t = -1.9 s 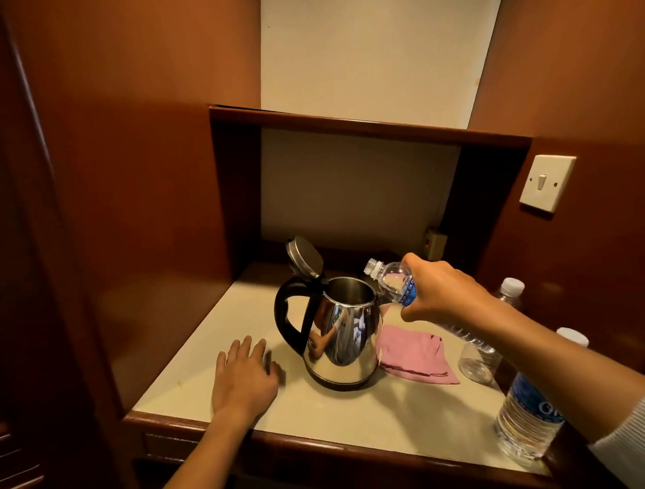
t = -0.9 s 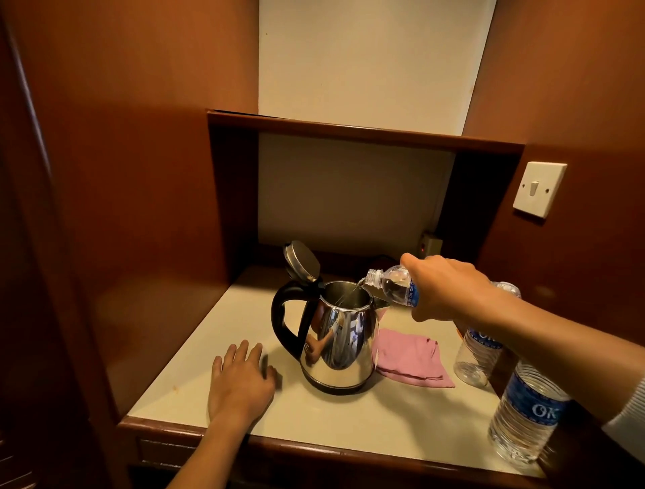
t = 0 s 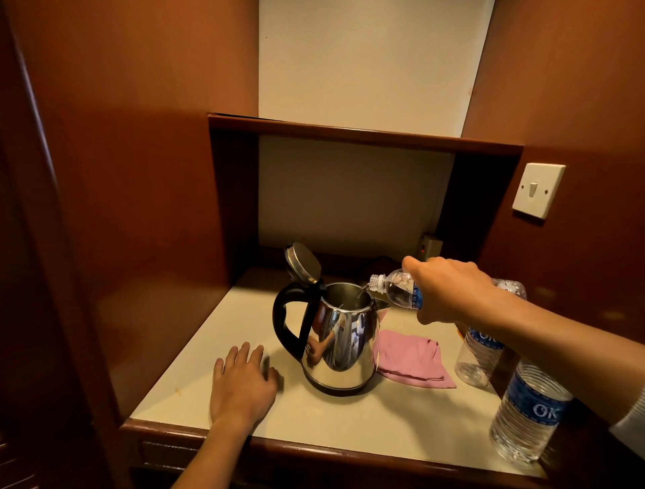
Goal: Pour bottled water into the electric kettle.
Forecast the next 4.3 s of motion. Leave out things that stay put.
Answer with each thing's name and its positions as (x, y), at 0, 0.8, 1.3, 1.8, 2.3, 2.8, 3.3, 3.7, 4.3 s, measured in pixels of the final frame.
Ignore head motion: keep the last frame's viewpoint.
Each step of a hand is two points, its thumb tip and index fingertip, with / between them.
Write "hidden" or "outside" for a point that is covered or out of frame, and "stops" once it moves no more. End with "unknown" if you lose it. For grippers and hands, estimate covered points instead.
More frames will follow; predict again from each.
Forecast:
clear water bottle with blue label: (443, 294) (443, 286) (441, 280) (440, 275) (437, 269) (428, 254) (402, 244) (428, 258) (400, 361)
left hand: (273, 362)/(261, 339) (273, 361)/(261, 339) (272, 361)/(260, 339) (272, 361)/(261, 339) (271, 360)/(261, 339) (272, 360)/(260, 339) (271, 361)/(260, 340) (267, 359)/(261, 341) (259, 359)/(260, 342)
right hand: (418, 315)/(408, 269) (416, 313)/(404, 263) (416, 306)/(400, 257) (415, 301)/(398, 254) (409, 288)/(393, 251) (403, 266)/(377, 237) (373, 262)/(351, 241) (400, 272)/(393, 232) (374, 348)/(405, 317)

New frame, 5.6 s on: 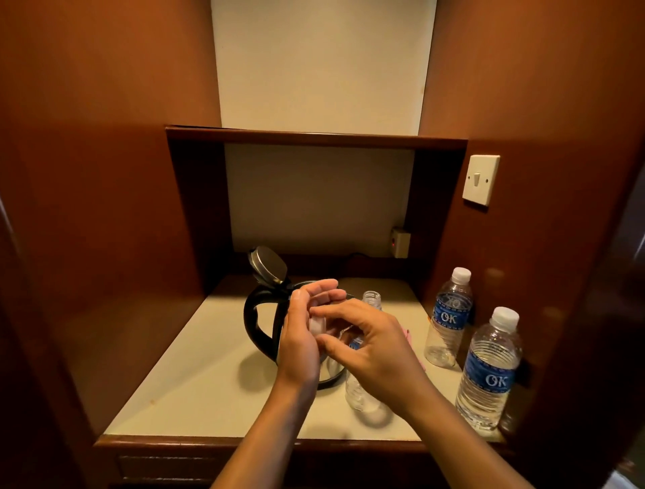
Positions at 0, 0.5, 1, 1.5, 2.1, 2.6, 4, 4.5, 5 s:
clear water bottle with blue label: (365, 355) (370, 350) (374, 350) (372, 348) (372, 347) (376, 350) (377, 349) (405, 345) (464, 335)
white bottle cap: (317, 325) (378, 290) (375, 299) (374, 294) (374, 301) (379, 300) (380, 298) (408, 295) (471, 284)
left hand: (302, 291)/(335, 286) (383, 327)/(361, 292) (398, 319)/(375, 299) (396, 322)/(375, 301) (398, 320)/(377, 297) (400, 323)/(377, 300) (398, 321)/(381, 302) (428, 314)/(409, 295) (452, 325)/(443, 308)
right hand: (318, 336)/(311, 303) (380, 292)/(363, 281) (364, 295)/(370, 289) (376, 297)/(357, 294) (351, 292)/(362, 286) (352, 284)/(381, 288) (373, 272)/(395, 286) (395, 289)/(398, 281) (461, 287)/(474, 285)

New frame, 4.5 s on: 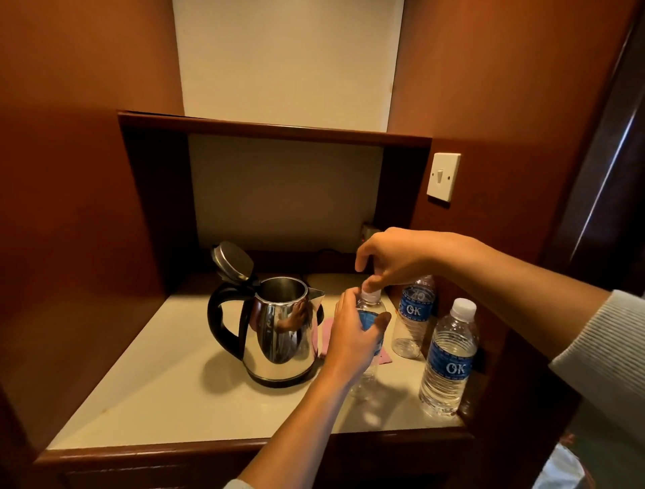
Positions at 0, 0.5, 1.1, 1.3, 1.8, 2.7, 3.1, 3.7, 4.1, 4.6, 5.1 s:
clear water bottle with blue label: (367, 341) (423, 333) stops
clear water bottle with blue label: (450, 360) (450, 360) (449, 363) (438, 363) (356, 344) (353, 344) (354, 345) (356, 342) (352, 344) stops
white bottle cap: (371, 290) (431, 280) (438, 285) stops
white bottle cap: (464, 309) (464, 309) (449, 309) (443, 309) (360, 297) (356, 291) (356, 295) (354, 272) (363, 270) (272, 316) (200, 368)
left hand: (392, 309)/(374, 290) (414, 318)/(406, 302) (406, 323)/(408, 304) (389, 321)/(392, 304) (392, 328)/(353, 293) (382, 324)/(361, 299) (380, 324)/(360, 298) (387, 324)/(362, 302) (365, 288)/(340, 254) (279, 317)/(277, 303) (209, 364)/(212, 358)
right hand: (359, 285)/(363, 276) (424, 281)/(435, 279) (450, 321)/(465, 307) (435, 312)/(447, 306) (340, 293)/(369, 295) (343, 293)/(350, 290) (336, 288)/(360, 290) (350, 279)/(338, 273) (359, 258)/(366, 246) (344, 311)/(371, 288) (326, 337)/(357, 304)

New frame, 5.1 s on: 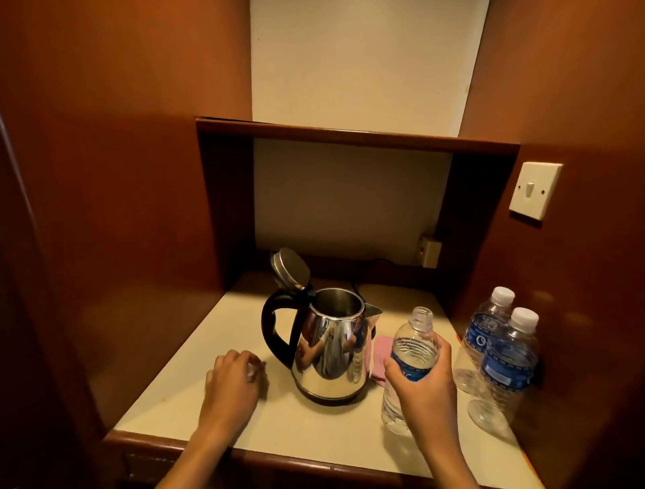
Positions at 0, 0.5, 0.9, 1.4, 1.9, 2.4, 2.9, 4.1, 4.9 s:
clear water bottle with blue label: (411, 371) (412, 334) (421, 324) (425, 310) (427, 304) (428, 301) (429, 297) (430, 289) (425, 276)
left hand: (259, 367)/(262, 362) (256, 363)/(253, 347) stops
right hand: (383, 360)/(420, 328) (382, 336)/(395, 294) (385, 341)/(396, 294) (393, 327)/(395, 277) (396, 322)/(393, 273) (398, 320)/(391, 272) (400, 318)/(389, 266) (402, 305)/(386, 258) (396, 290)/(381, 249)

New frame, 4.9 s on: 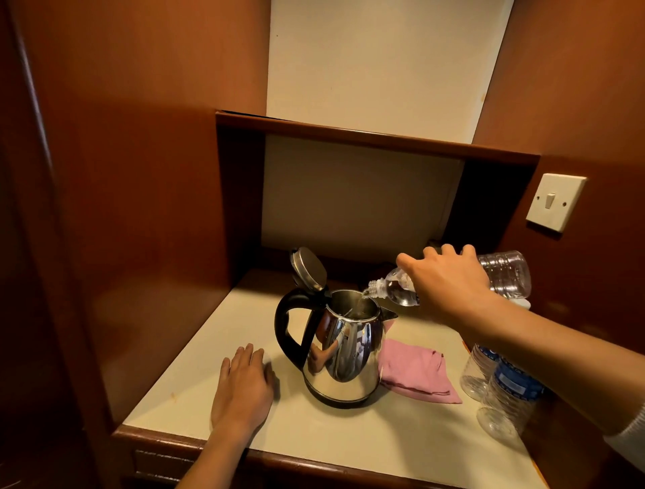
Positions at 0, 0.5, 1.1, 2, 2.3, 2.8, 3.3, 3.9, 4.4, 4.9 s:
clear water bottle with blue label: (447, 282) (444, 273) (435, 257) (424, 244) (433, 319) (418, 379) (431, 389) (427, 382) (422, 378) (419, 377)
white bottle cap: hidden hidden hidden hidden hidden hidden (395, 356) (445, 308) (434, 325) (430, 322)
left hand: (267, 360)/(261, 343) (266, 360)/(260, 342) (270, 364)/(258, 350) (268, 365)/(263, 360) (266, 366)/(262, 359) (266, 371)/(266, 358) (410, 367)/(414, 336) (464, 346)/(418, 293) (458, 353)/(433, 319) (456, 354)/(432, 323)
right hand: (415, 295)/(401, 253) (410, 286)/(393, 247) (399, 275)/(381, 244) (393, 261)/(376, 232) (397, 324)/(413, 285) (391, 368)/(431, 335) (475, 352)/(452, 339) (442, 308)/(430, 288) (421, 315)/(439, 318) (421, 299)/(427, 311)

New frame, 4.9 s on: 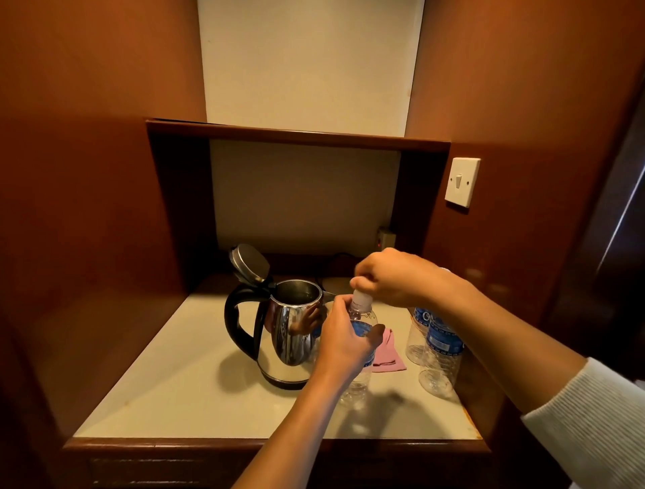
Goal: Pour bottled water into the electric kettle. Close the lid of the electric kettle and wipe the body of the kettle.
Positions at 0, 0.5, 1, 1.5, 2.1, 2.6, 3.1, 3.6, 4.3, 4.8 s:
clear water bottle with blue label: (358, 349) (358, 348) (385, 351) (467, 371) (464, 366) stops
white bottle cap: (362, 297) (361, 298) (389, 302) (481, 318) stops
hinged kettle lid: (250, 264) (250, 264) (250, 264) (250, 264) (250, 264) (252, 263) (304, 274) (305, 284) (296, 287) (296, 287)
pink cloth: (386, 352) (386, 352) (386, 352) (386, 352) (386, 352) (386, 352) (386, 352) (386, 352) (361, 321) (296, 306)
left hand: (385, 323)/(364, 299) (385, 322)/(362, 298) (409, 333)/(385, 305) (475, 380)/(453, 347) (335, 280)/(347, 270) (239, 243)/(244, 231) (325, 279)/(323, 267) (325, 284)/(322, 282) (311, 267)/(324, 277) (308, 254)/(321, 280)
right hand: (350, 278)/(359, 289) (350, 272)/(368, 280) (376, 304)/(391, 302) (474, 317)/(482, 309) (355, 301)/(364, 289) (295, 312)/(329, 282) (297, 318)/(334, 289) (300, 318)/(328, 294) (370, 324)/(358, 321) (264, 320)/(305, 296)

